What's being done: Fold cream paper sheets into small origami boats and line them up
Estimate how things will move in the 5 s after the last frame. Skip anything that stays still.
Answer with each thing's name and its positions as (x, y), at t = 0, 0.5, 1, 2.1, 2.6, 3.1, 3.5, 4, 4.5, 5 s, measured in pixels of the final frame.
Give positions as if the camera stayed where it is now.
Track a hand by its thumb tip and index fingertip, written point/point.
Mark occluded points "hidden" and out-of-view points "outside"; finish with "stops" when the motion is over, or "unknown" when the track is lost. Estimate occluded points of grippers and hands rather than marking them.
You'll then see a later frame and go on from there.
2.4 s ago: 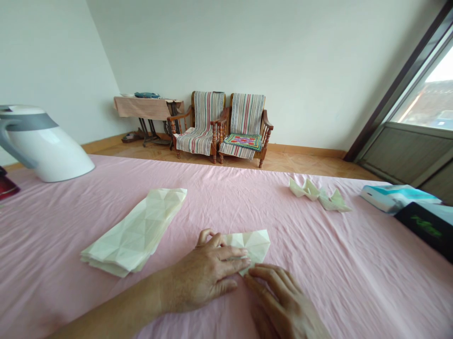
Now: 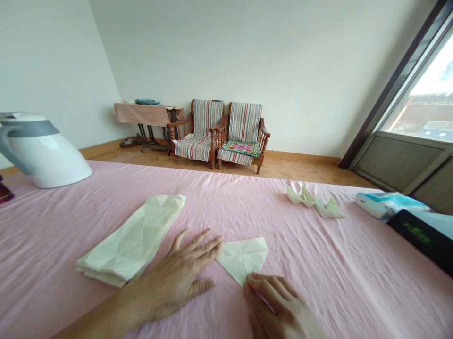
left hand: (214, 283)/(227, 247) (238, 309)/(244, 277) (238, 289)/(254, 276) unknown
right hand: (262, 299)/(242, 292) (260, 299)/(241, 295) (269, 295)/(247, 283) (263, 284)/(251, 259) (257, 289)/(241, 267) (261, 262)/(256, 244) (259, 254)/(253, 237) (255, 255)/(245, 250) (253, 257)/(238, 255) (261, 268)/(239, 259)

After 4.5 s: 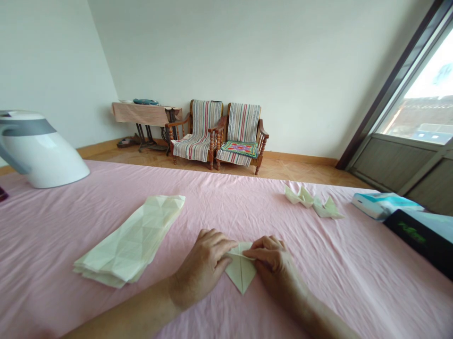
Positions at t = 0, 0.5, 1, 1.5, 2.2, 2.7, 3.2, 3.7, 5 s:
left hand: (230, 258)/(243, 247) (233, 257)/(240, 265) (223, 258)/(228, 269) (221, 264)/(220, 275) (227, 261)/(230, 267) (221, 258)/(225, 250) (221, 251)/(221, 249) (226, 244)/(224, 249) (226, 264)/(220, 266)
right hand: (253, 257)/(238, 256) (261, 268)/(239, 259) (273, 274)/(252, 265) (270, 275)/(254, 271) (240, 279)/(237, 253) (264, 265)/(256, 264) (265, 258)/(260, 247) (267, 253)/(260, 255) (266, 261)/(263, 271)

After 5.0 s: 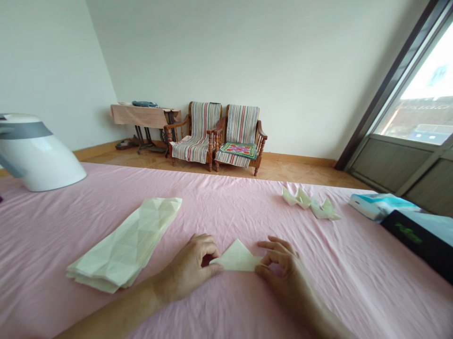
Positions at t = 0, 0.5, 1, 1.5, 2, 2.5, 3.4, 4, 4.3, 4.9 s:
left hand: (222, 267)/(216, 270) (221, 261)/(211, 268) (218, 260)/(208, 266) (213, 258)/(210, 261) (226, 276)/(242, 270) (227, 280)/(246, 270) (221, 271)/(217, 281) (218, 270)/(226, 261) (222, 271)/(228, 264) (227, 289)/(234, 275)
right hand: (262, 264)/(260, 275) (260, 261)/(265, 270) (260, 258)/(265, 269) (260, 257)/(265, 268) (262, 257)/(264, 266) (270, 262)/(257, 254) (263, 284)/(255, 277) (268, 268)/(261, 250) (264, 272)/(253, 259) (254, 276)/(255, 280)

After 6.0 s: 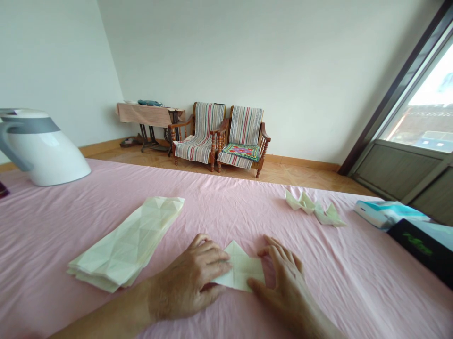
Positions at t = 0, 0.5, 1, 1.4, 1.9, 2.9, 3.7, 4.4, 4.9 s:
left hand: (228, 289)/(238, 274) (227, 283)/(234, 279) (226, 278)/(234, 281) (227, 277)/(234, 281) (225, 273)/(228, 283) (209, 272)/(206, 257) (205, 275)/(222, 266) (210, 286)/(226, 281) (216, 303)/(223, 275)
right hand: (257, 278)/(260, 255) (262, 276)/(257, 266) (262, 287)/(249, 258) (254, 295)/(247, 259) (258, 297)/(245, 263) (258, 298)/(249, 281) (258, 294)/(250, 280) (259, 295)/(245, 273) (256, 296)/(251, 278)

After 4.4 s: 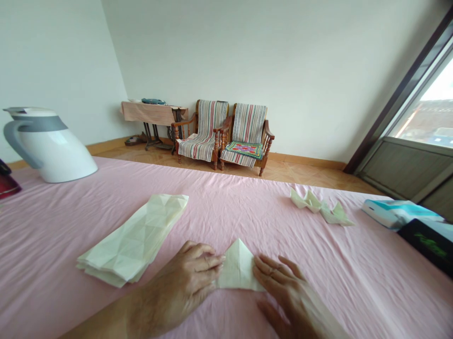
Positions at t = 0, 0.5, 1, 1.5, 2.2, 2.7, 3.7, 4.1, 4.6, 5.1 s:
cream origami paper sheet: (238, 267) (238, 268) (238, 260) (239, 258) (237, 257) (238, 258) (237, 270) (238, 272) stops
left hand: (216, 283)/(232, 278) (222, 299)/(229, 272) (219, 266)/(219, 279) (211, 261)/(221, 250) (220, 267)/(220, 276) (221, 273)/(217, 282) (215, 250)/(220, 251) (226, 273)/(238, 274) (233, 293)/(252, 272) (231, 292)/(252, 272)
right hand: (264, 292)/(250, 270) (262, 293)/(257, 276) (267, 275)/(259, 277) (265, 262)/(266, 272) (264, 274)/(246, 270) (263, 278)/(252, 268) (262, 264)/(256, 262) (267, 271)/(255, 260) (279, 276)/(262, 269) (265, 268)/(261, 275)

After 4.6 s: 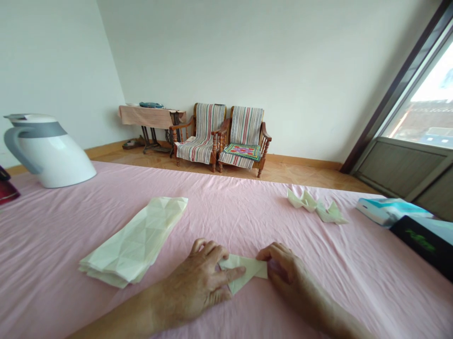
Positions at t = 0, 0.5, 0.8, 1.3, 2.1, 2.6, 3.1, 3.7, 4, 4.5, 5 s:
left hand: (232, 291)/(250, 270) (231, 290)/(250, 270) (230, 290)/(250, 270) (232, 290)/(250, 269) (231, 289)/(247, 270) (232, 290)/(247, 271) (233, 290)/(245, 271) (233, 291)/(245, 271) (226, 291)/(242, 266) (205, 270)/(225, 268) (213, 257)/(223, 263)
right hand: (276, 273)/(260, 268) (263, 266)/(259, 273) (262, 265)/(260, 272) (266, 265)/(262, 267) (265, 263)/(261, 279) (264, 278)/(253, 270) (253, 296)/(250, 273) (246, 295)/(254, 265) (249, 297)/(250, 267) (255, 288)/(252, 267) (253, 289)/(253, 264)

